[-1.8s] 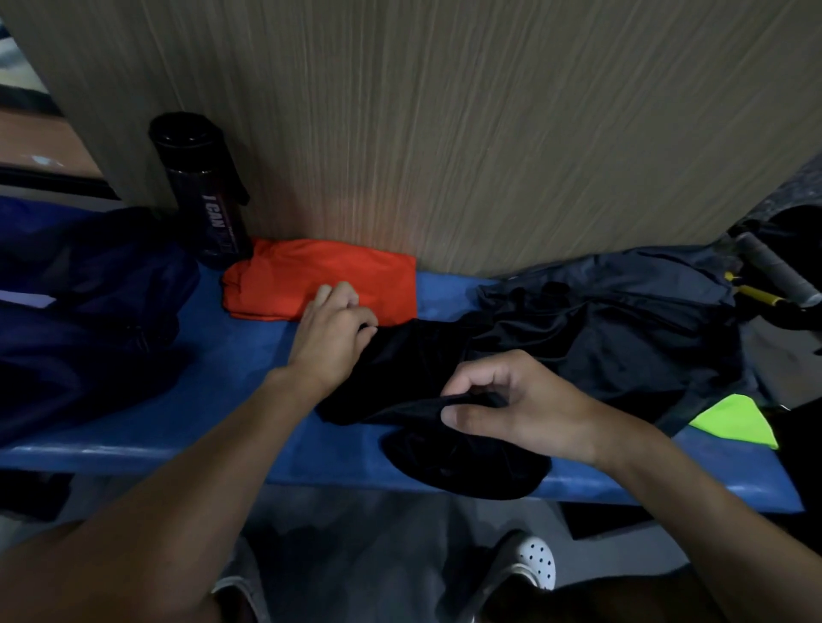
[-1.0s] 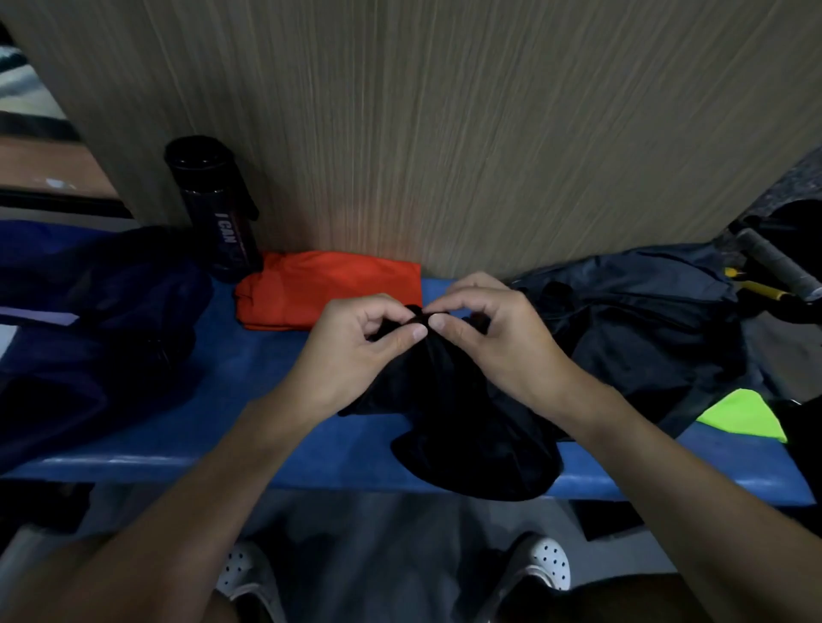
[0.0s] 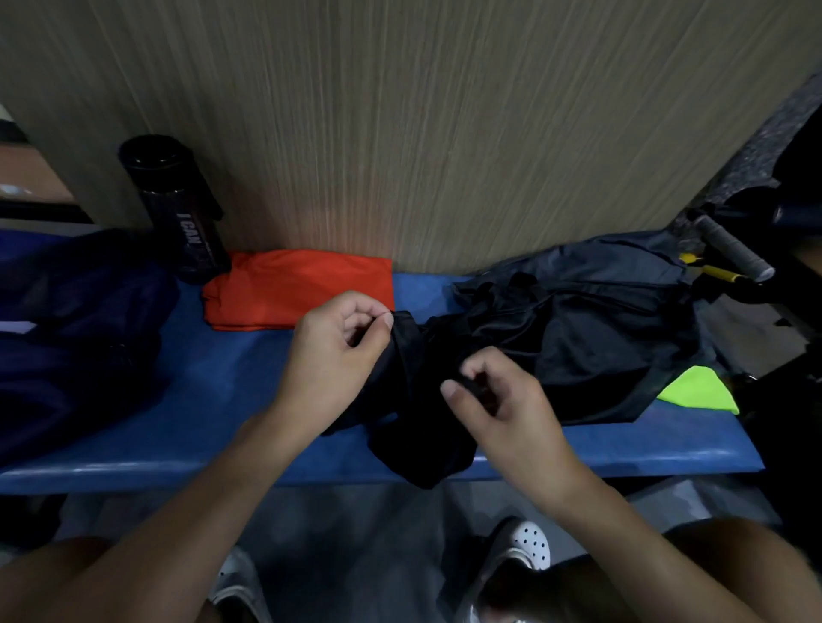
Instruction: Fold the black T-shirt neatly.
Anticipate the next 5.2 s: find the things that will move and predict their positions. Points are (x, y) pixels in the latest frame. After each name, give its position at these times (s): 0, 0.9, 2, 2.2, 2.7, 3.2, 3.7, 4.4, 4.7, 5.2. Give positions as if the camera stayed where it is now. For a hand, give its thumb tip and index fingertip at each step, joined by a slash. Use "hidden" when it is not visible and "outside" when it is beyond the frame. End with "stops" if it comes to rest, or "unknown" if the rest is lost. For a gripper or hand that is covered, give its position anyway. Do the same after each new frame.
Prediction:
black T-shirt: (475, 347) (436, 414) (481, 406) (485, 406) (497, 403) (495, 410) (491, 388) (419, 390) (407, 385) (417, 414)
left hand: (385, 318)/(393, 322) (431, 363)/(413, 340) (414, 421)/(397, 396) (405, 415)/(401, 405) (408, 426)/(401, 416) (402, 430)/(390, 427) (297, 353)/(327, 345) (337, 323)/(343, 301) (329, 316)/(334, 310) (233, 339)/(237, 330)
right hand: (444, 381)/(468, 393) (413, 353)/(416, 302) (522, 372)/(515, 376) (531, 377)/(521, 378) (564, 357)/(547, 357) (557, 377)/(551, 377) (565, 355)/(558, 357) (381, 319)/(369, 316) (343, 304)/(338, 302) (381, 356)/(373, 347)

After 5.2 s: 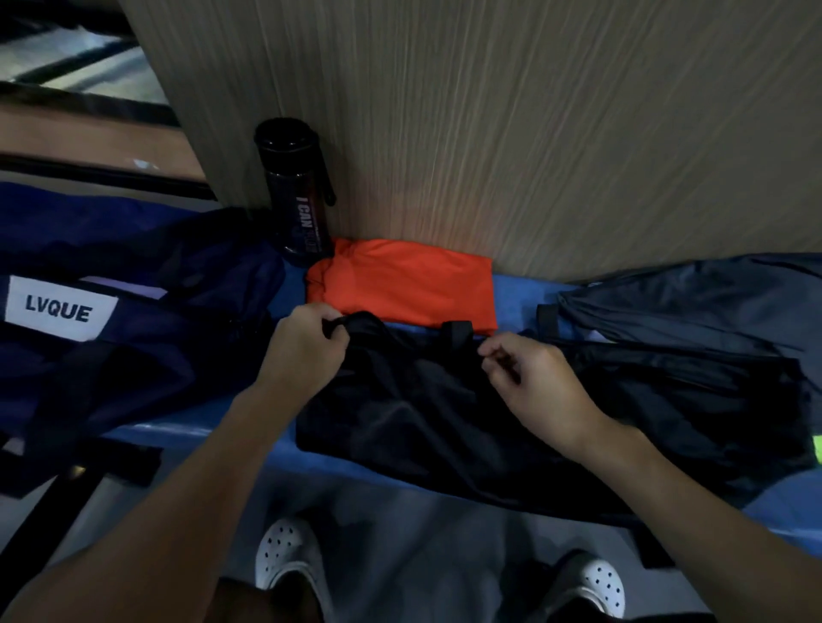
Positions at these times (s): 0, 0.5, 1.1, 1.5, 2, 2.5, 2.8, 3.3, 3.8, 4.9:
black T-shirt: (520, 434) (526, 433) (530, 435) (524, 436) (572, 419) (565, 415) (558, 408) (572, 411) (521, 405) (600, 430)
left hand: (337, 327)/(340, 318) (354, 320)/(358, 316) (381, 402)/(393, 342) (387, 359)/(386, 339) (401, 393)/(409, 349) (407, 374)/(400, 358) (398, 394)/(404, 343) (411, 393)/(404, 346) (481, 415)/(481, 374) (712, 342)/(702, 341)
right hand: (485, 365)/(477, 354) (491, 364)/(491, 349) (474, 375)/(479, 380) (480, 362)/(493, 382) (486, 421)/(470, 398) (465, 397)/(453, 384) (444, 389)/(446, 379) (469, 417)/(469, 385) (527, 431)/(522, 404) (779, 425)/(791, 424)

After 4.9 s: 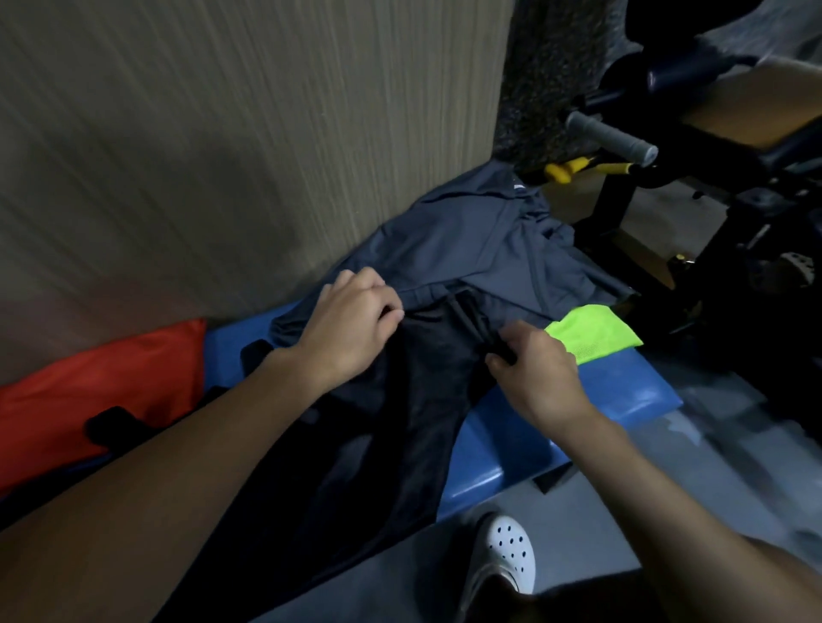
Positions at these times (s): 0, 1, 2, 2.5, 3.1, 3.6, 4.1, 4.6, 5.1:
black T-shirt: (327, 462) (343, 449) (209, 534) (251, 516) (214, 549) (184, 576) (166, 559) (139, 572) (89, 601)
left hand: (401, 309)/(400, 309) (449, 321)/(480, 307) (290, 427)/(310, 396) (356, 341)/(353, 325) (354, 424)/(373, 369) (294, 419)/(308, 378) outside outside outside
right hand: (490, 356)/(497, 350) (500, 362)/(501, 339) (348, 466)/(354, 429) (405, 443)/(423, 457) (390, 479)/(391, 426) (351, 464)/(363, 433) outside outside outside

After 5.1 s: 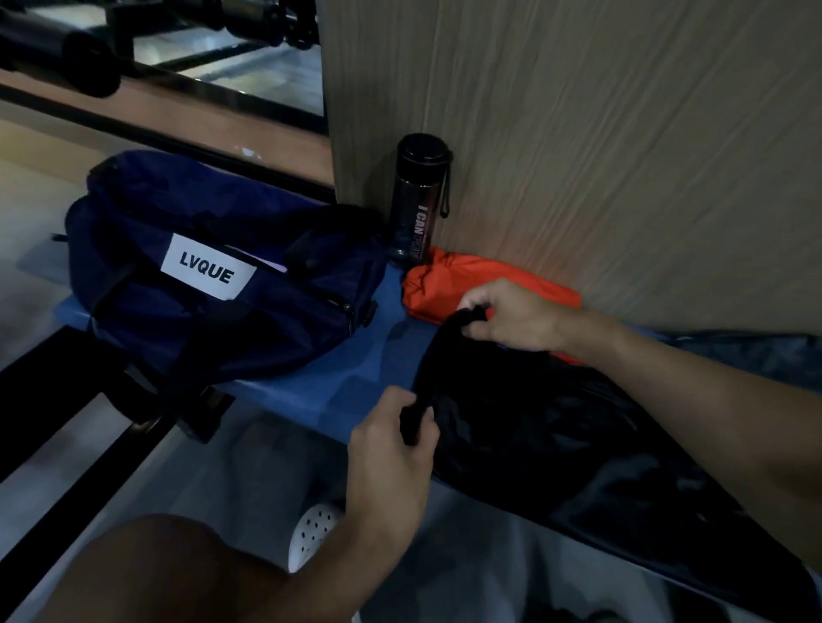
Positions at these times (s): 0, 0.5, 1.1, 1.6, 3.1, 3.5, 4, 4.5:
black T-shirt: (578, 456) (654, 484) (636, 486) (656, 469) (623, 483) (655, 468) (682, 467) (669, 447)
left hand: (432, 409)/(429, 413) (612, 503)/(635, 477) (613, 487)/(588, 430) (647, 495)/(626, 443) (715, 437)/(746, 435) (740, 398)/(752, 397) (625, 366)/(673, 369) (632, 395)/(652, 375)
right hand: (466, 329)/(462, 329) (647, 398)/(608, 385) (608, 432)/(600, 390) (734, 482)/(762, 452) (760, 511)/(764, 522) (799, 495)/(809, 497) (768, 516)/(775, 497) (655, 489)/(650, 481)

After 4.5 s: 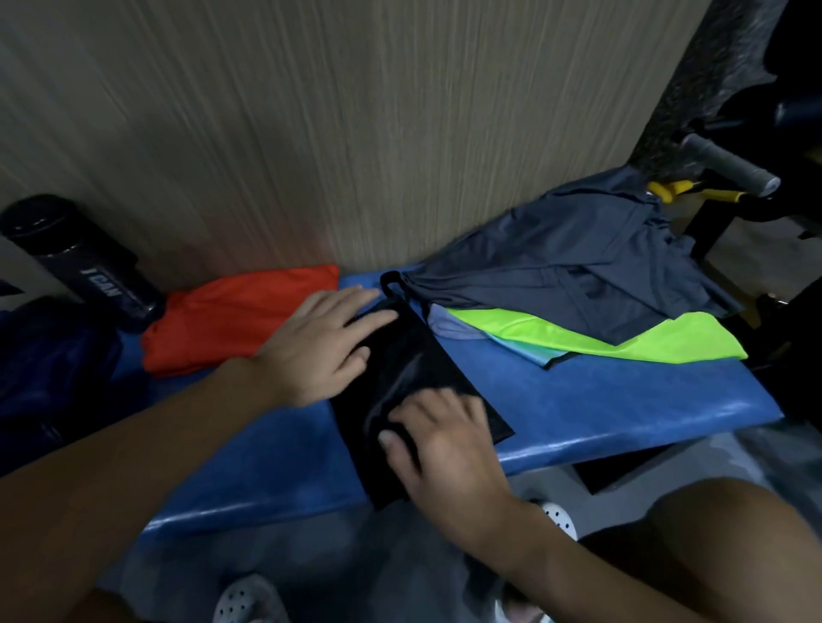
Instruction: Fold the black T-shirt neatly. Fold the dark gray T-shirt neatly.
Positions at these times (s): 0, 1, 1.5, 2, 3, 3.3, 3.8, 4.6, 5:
black T-shirt: (405, 379) (421, 403) (422, 408) (423, 415) (273, 312) (263, 319) (268, 319) (239, 304) (237, 306)
left hand: (361, 350)/(384, 318) (407, 401)/(402, 349) (407, 393)/(414, 321) (393, 396)/(405, 311) (200, 273)/(174, 225) (218, 327)/(220, 292) (245, 319)/(226, 283) (331, 279)/(323, 261) (481, 276)/(472, 247)
right hand: (385, 431)/(396, 421) (442, 418)/(457, 389) (442, 383)/(463, 319) (445, 383)/(462, 363) (268, 279)/(271, 238) (242, 307)/(251, 282) (252, 326)/(258, 292) (382, 299)/(389, 285) (600, 292)/(610, 261)

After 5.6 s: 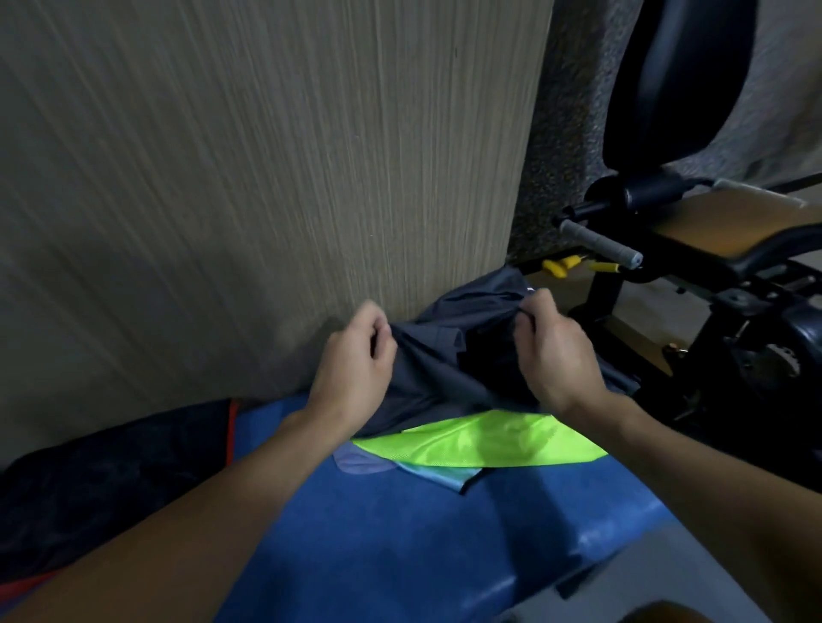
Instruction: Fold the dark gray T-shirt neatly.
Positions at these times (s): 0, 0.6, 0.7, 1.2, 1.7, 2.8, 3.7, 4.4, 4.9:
dark gray T-shirt: (462, 353) (451, 435) (437, 479) (423, 514) (486, 543) (446, 479) (395, 511) (393, 498) (423, 509)
left hand: (382, 329)/(381, 340) (192, 426)/(185, 459) (194, 562)/(185, 596) (346, 568)/(342, 583) (462, 458)/(445, 435) outside (254, 465)/(264, 524) outside outside/(321, 595)
right hand: (520, 310)/(526, 317) (494, 358)/(498, 375) (465, 476)/(465, 497) (476, 575)/(466, 590) (560, 487)/(568, 465) (490, 543)/(405, 503) outside (526, 467)/(505, 481) unknown

